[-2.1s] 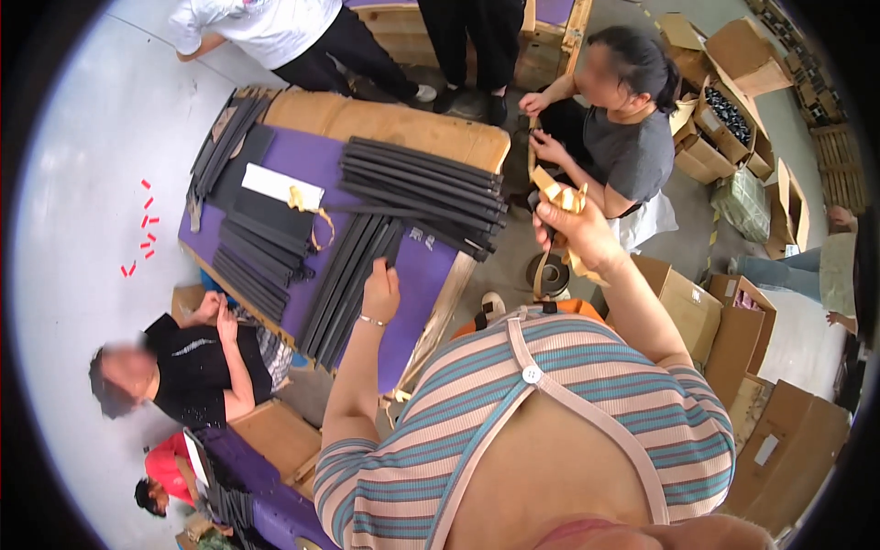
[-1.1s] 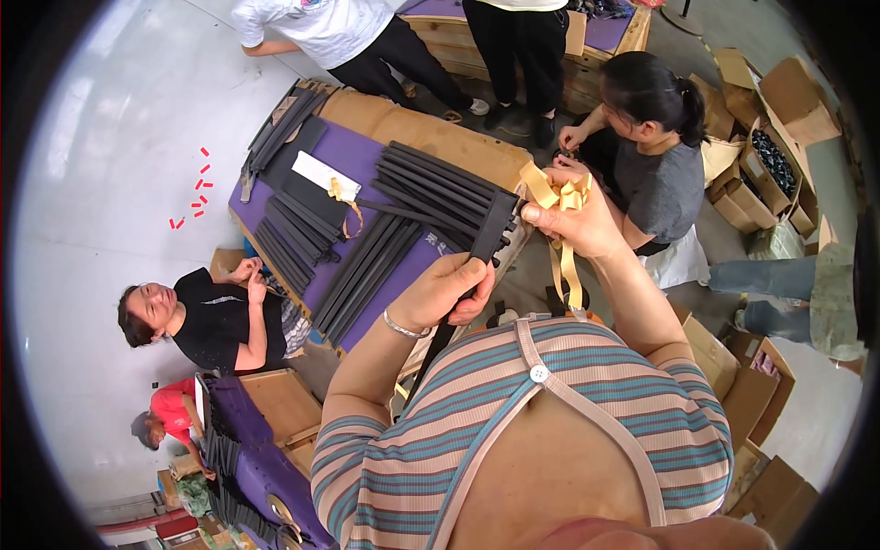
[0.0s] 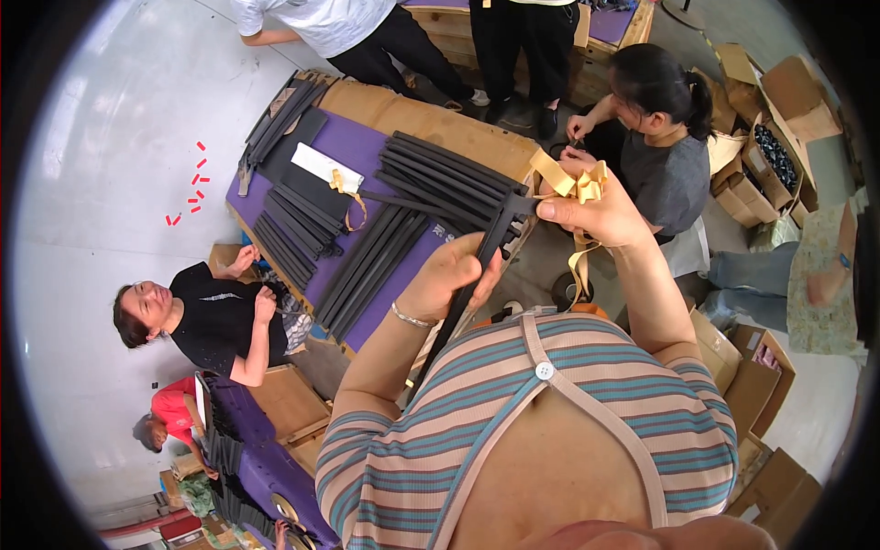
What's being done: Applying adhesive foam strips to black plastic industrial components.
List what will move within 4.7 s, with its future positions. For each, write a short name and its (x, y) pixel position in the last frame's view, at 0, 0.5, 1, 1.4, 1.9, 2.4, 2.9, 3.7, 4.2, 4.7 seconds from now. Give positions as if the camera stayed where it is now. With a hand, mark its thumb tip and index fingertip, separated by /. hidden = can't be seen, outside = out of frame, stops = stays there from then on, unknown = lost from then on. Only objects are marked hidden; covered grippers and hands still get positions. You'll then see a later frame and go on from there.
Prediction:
long black plastic strip: (465, 291) (439, 300) (439, 301) (448, 302) (461, 304) (463, 306) (464, 311) (478, 319) (475, 321) (459, 322)
bunch of yellow backing paper: (575, 183) (557, 202) (560, 212) (567, 206) (575, 210) (570, 221) (562, 221) (576, 224) (553, 236) (556, 167)
left hand: (473, 256)/(490, 273) (446, 267)/(473, 280) (452, 257)/(478, 271) (470, 264)/(486, 264) (471, 260)/(497, 272) (476, 259)/(496, 265) (472, 255)/(500, 276) (473, 259)/(494, 297) (473, 258)/(500, 274) (441, 225)/(484, 275)
right hand: (540, 211)/(538, 190) (516, 232)/(524, 214) (522, 245)/(527, 224) (526, 236)/(525, 201) (534, 242)/(545, 227) (538, 258)/(533, 224) (529, 250)/(542, 232) (535, 261)/(534, 236) (517, 261)/(520, 227) (517, 167)/(523, 163)

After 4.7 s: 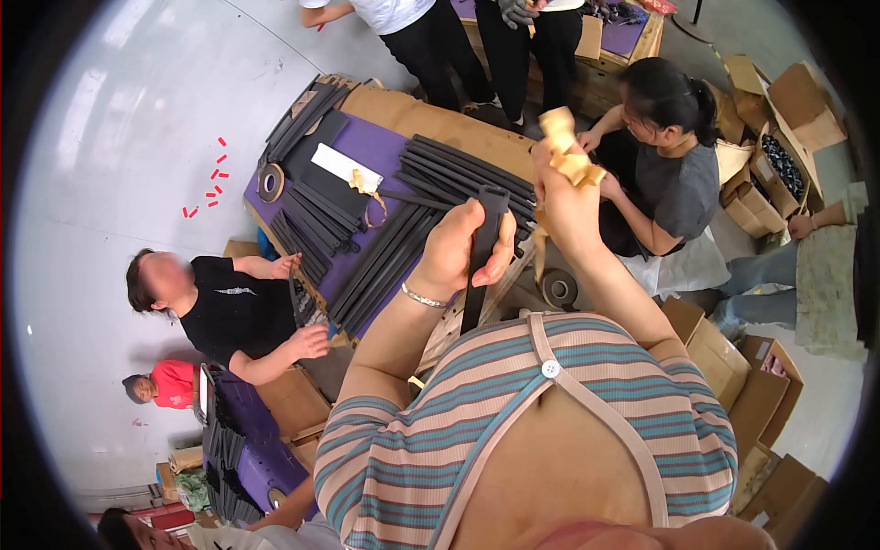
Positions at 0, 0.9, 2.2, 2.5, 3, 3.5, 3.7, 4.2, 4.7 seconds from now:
long black plastic strip: (477, 289) (379, 221) hidden hidden hidden hidden hidden hidden hidden
bunch of yellow backing paper: (568, 154) (503, 254) (649, 196) (631, 207) (647, 215) (643, 211) (644, 214) (647, 217) (640, 213)
left hand: (464, 194)/(502, 245) (235, 137)/(296, 138) (519, 267)/(519, 288) (508, 254)/(510, 285) (514, 259)/(516, 288) (516, 258)/(517, 289) (516, 259)/(518, 291) (519, 266)/(519, 296) (529, 263)/(531, 270)
right hand: (533, 154)/(538, 150) (486, 270)/(487, 275) (609, 204)/(610, 172) (587, 224)/(593, 200) (597, 221)/(606, 201) (592, 219)/(605, 195) (594, 222)/(606, 196) (596, 223)/(609, 201) (594, 229)/(601, 211)

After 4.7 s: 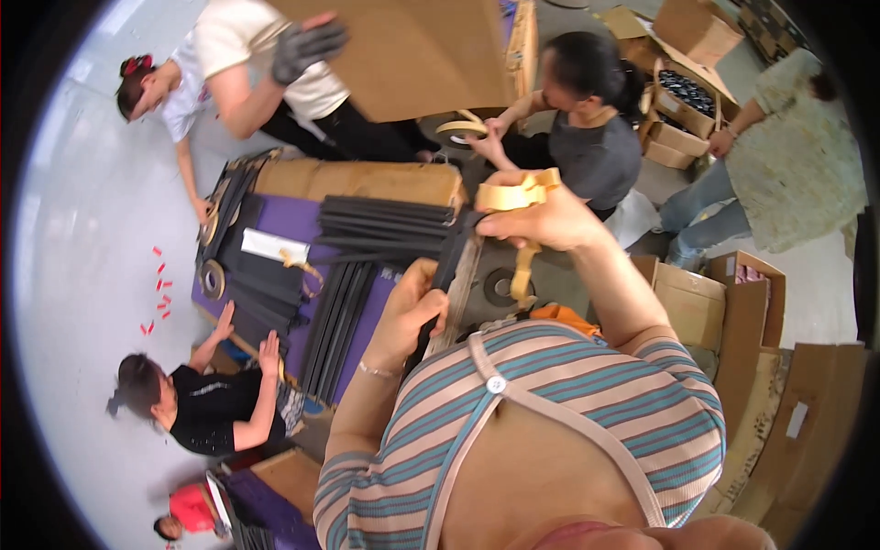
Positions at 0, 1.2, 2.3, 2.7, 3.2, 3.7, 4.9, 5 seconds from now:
long black plastic strip: (433, 309) (398, 306) (359, 318) (353, 313) (358, 320) (358, 323) (345, 287) (331, 280)
bunch of yellow backing paper: (520, 194) (463, 201) (406, 219) (389, 215) (387, 226) (386, 231) (410, 210) (471, 229)
left hand: (433, 280)/(443, 286) (391, 280)/(404, 280) (339, 282)/(360, 275) (320, 277)/(354, 291) (332, 288)/(356, 291) (315, 288)/(355, 299) (285, 209)/(320, 219) (258, 209)/(284, 204)
right hand: (480, 226)/(482, 208) (434, 236)/(435, 212) (372, 255)/(379, 233) (357, 258)/(374, 236) (358, 268)/(360, 241) (361, 269)/(368, 240) (423, 209)/(420, 202) (482, 207)/(477, 211)

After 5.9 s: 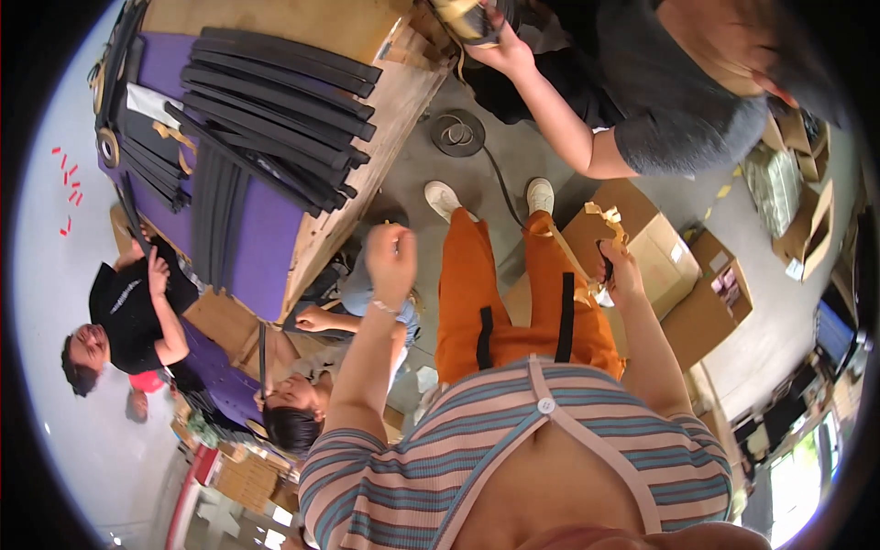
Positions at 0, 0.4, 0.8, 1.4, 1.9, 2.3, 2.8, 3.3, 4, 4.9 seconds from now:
roll of black foam tape: (458, 133) (458, 133) (458, 133) (458, 133) (464, 134) (463, 141) (407, 249) (284, 512) (272, 442) (299, 527)
bunch of yellow backing paper: (605, 234) (574, 199) (567, 189) (548, 184) (545, 185) (539, 191) (587, 232) (791, 451) (634, 159) (442, 326)
white plastic bag: (646, 160) (646, 160) (646, 160) (646, 160) (646, 160) (646, 160) (505, 212) (430, 489) (352, 516) (425, 540)
left hand: (405, 234)/(403, 234) (447, 171)/(436, 169) (453, 153)/(444, 146) (482, 136)/(479, 134) (447, 124)/(439, 119) (453, 141)/(435, 138) (401, 246)/(382, 247) (268, 478)/(235, 476) (255, 450)/(243, 443) (268, 481)/(238, 463)
right hand: (605, 244)/(602, 245) (573, 213)/(571, 218) (563, 204)/(562, 208) (548, 199)/(544, 200) (550, 194)/(546, 196) (548, 193)/(545, 195) (583, 235)/(570, 229) (811, 464)/(801, 442) (625, 169)/(629, 157) (463, 360)/(440, 318)

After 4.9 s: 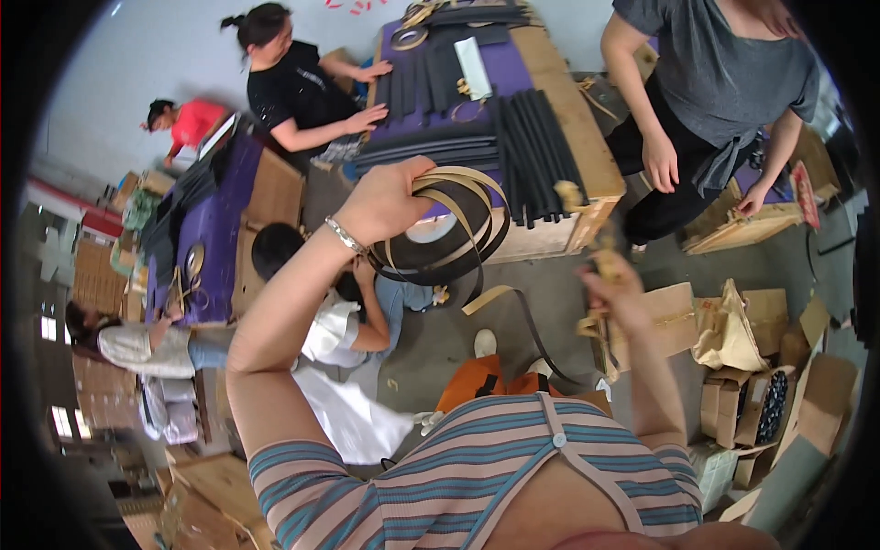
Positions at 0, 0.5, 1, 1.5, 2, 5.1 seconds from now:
roll of black foam tape: (435, 224) (434, 207) (431, 249) (446, 246) (450, 188) (400, 316)
bunch of yellow backing paper: (598, 254) (595, 193) (518, 214) (546, 206) (591, 197) (573, 64)
left hand: (430, 202)/(435, 177) (405, 183)/(416, 171) (415, 227)/(427, 207) (425, 218)/(445, 182) (412, 152)/(438, 136) (384, 294)/(409, 285)
right hand: (588, 276)/(591, 258) (597, 218)/(584, 205) (448, 233)/(464, 171) (491, 221)/(509, 188) (550, 183)/(557, 169) (532, 109)/(541, 102)

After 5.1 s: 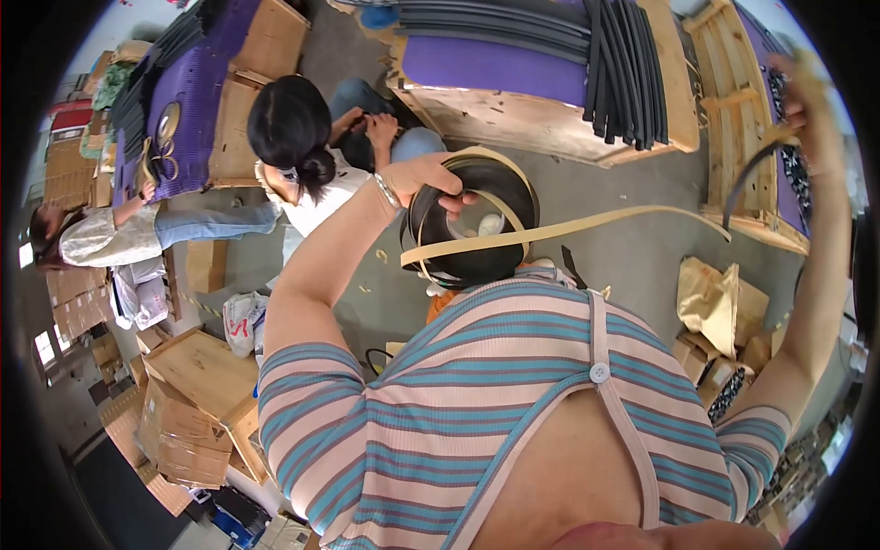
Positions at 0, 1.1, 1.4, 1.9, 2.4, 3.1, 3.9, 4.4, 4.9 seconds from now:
roll of black foam tape: (472, 220) (470, 160) (473, 199) (469, 213) (473, 189) (558, 27) outside outside outside
bunch of yellow backing paper: (804, 89) (544, 70) (574, 93) (530, 156) (538, 143) outside outside outside outside
left hand: (458, 188)/(487, 179) (446, 120)/(481, 121) (454, 179)/(483, 154) (476, 239)/(499, 199) (475, 199)/(494, 170) (562, 19)/outside outside outside outside
right hand: (747, 82)/(740, 71) (541, 99)/(542, 87) (541, 138)/(551, 138) (529, 189)/(533, 185) (534, 163)/(538, 166) (651, 3)/outside outside outside outside

